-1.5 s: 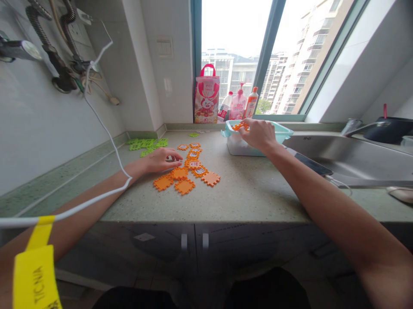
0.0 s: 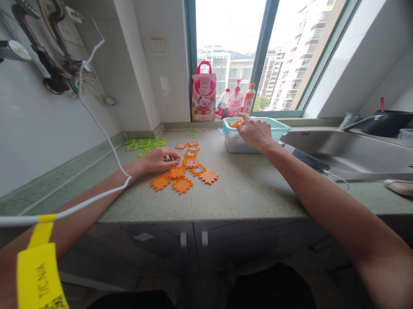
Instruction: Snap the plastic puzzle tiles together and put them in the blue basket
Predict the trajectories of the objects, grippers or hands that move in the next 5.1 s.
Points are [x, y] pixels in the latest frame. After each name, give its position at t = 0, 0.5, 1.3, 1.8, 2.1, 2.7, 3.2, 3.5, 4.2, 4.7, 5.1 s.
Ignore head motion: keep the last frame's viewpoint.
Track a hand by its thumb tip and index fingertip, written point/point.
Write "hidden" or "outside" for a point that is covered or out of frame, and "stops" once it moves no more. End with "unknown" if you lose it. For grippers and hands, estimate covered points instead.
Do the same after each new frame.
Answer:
stack of orange puzzle tiles: [208, 177] [208, 177] [208, 177] [208, 177] [210, 174] [207, 163] stops
small stack of orange puzzle tiles: [177, 173] [177, 173] [177, 173] [177, 173] [176, 169] [178, 162] stops
plain orange puzzle tile: [182, 185] [182, 185] [182, 185] [182, 185] [182, 185] [188, 174] stops
plain orange puzzle tile: [161, 182] [161, 182] [161, 182] [161, 182] [161, 182] [168, 178] [170, 175] stops
left hand: [180, 164]/[180, 162] [180, 163]/[180, 162] [180, 163]/[180, 162] [185, 169]/[187, 157] [183, 166]/[186, 158] [186, 167]/[188, 157] [185, 170]/[188, 156] [185, 165]/[188, 157] stops
right hand: [239, 125]/[239, 118] [239, 124]/[238, 127] [219, 141]/[209, 129] [202, 167]/[199, 164] [202, 171]/[199, 163] [203, 170]/[200, 164] stops

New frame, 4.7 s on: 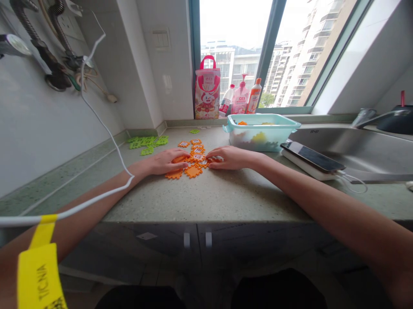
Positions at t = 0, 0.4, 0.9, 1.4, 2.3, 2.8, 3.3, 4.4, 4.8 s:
stack of orange puzzle tiles: [211, 160] [211, 159] [211, 159] [211, 159] [213, 158] [212, 152] [214, 149] [214, 157] [214, 156]
left hand: [189, 165]/[191, 159] [189, 166]/[191, 158] [189, 165]/[191, 158] [189, 164]/[191, 157] [186, 161]/[188, 154] [185, 160]/[188, 153] [185, 160]/[188, 155] [181, 161]/[184, 155] [179, 169]/[184, 160]
right hand: [209, 167]/[205, 164] [209, 168]/[205, 163] [209, 167]/[205, 163] [209, 167]/[205, 163] [213, 163]/[207, 162] [209, 155]/[204, 150] [211, 151]/[207, 147] [213, 162]/[212, 155] [214, 161]/[213, 157]

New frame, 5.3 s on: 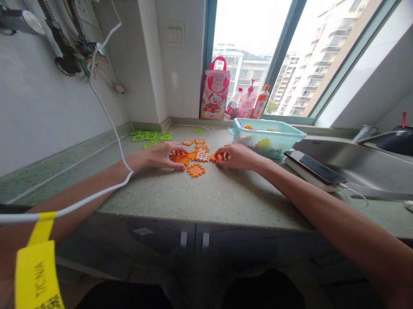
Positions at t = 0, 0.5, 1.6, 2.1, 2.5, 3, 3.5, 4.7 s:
small stack of orange puzzle tiles: [181, 160] [182, 159] [183, 159] [182, 160] [184, 160] [184, 160] [183, 160] [183, 145]
left hand: [185, 169]/[189, 157] [185, 168]/[188, 158] [186, 166]/[191, 159] [184, 167]/[188, 158] [184, 167]/[188, 158] [184, 167]/[187, 160] [185, 167]/[187, 160] [184, 151]/[185, 144]
right hand: [218, 162]/[215, 158] [217, 162]/[215, 158] [219, 162]/[215, 155] [219, 161]/[215, 155] [219, 161]/[215, 157] [219, 162]/[214, 157] [218, 159]/[214, 154] [212, 164]/[206, 158]

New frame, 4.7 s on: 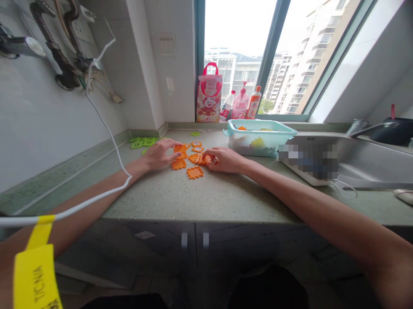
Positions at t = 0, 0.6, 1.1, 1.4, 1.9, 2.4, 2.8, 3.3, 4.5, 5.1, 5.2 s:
stack of orange puzzle tiles: [208, 160] [210, 160] [214, 153] [212, 156] [215, 156] [217, 156] [215, 156] [214, 157] [216, 157] stops
small stack of orange puzzle tiles: [180, 149] [181, 154] [178, 155] [179, 156] [179, 163] stops
left hand: [181, 154]/[182, 148] [184, 160]/[183, 154] [181, 160]/[180, 155] [181, 161]/[178, 153] [179, 168]/[184, 159] [188, 170]/[189, 163] stops
right hand: [208, 165]/[203, 160] [213, 166]/[207, 160] [212, 158]/[208, 152] [211, 162]/[209, 156] [216, 160]/[213, 157] [212, 161]/[212, 156] [210, 161]/[208, 154] [211, 161]/[209, 154] [211, 163]/[214, 158] stops

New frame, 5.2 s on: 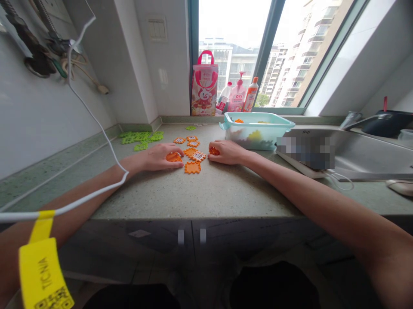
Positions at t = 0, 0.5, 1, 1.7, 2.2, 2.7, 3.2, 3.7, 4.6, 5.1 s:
stack of orange puzzle tiles: [214, 151] [215, 151] [215, 152] [217, 153] [216, 152] [216, 152] [217, 154] [215, 154] [253, 110] [276, 98]
right hand: [209, 156]/[211, 154] [209, 157]/[211, 154] [210, 157]/[211, 154] [211, 158]/[211, 155] [211, 158]/[211, 155] [211, 158]/[212, 155] [212, 159]/[211, 155] [211, 159]/[206, 156] [240, 124]/[240, 107] [260, 98]/[262, 87]

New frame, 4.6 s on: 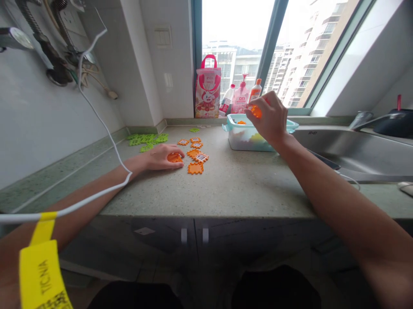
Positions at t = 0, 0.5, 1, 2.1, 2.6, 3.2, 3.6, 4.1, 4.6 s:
stack of orange puzzle tiles: [256, 112] [278, 99] [261, 114] [256, 119] stops
right hand: [242, 125]/[243, 108] [261, 100]/[264, 89] [252, 113]/[254, 110] [245, 119]/[249, 124] [247, 120]/[248, 121] [247, 120]/[248, 124] [247, 120]/[247, 123] [247, 120]/[247, 124] [248, 118]/[247, 104]

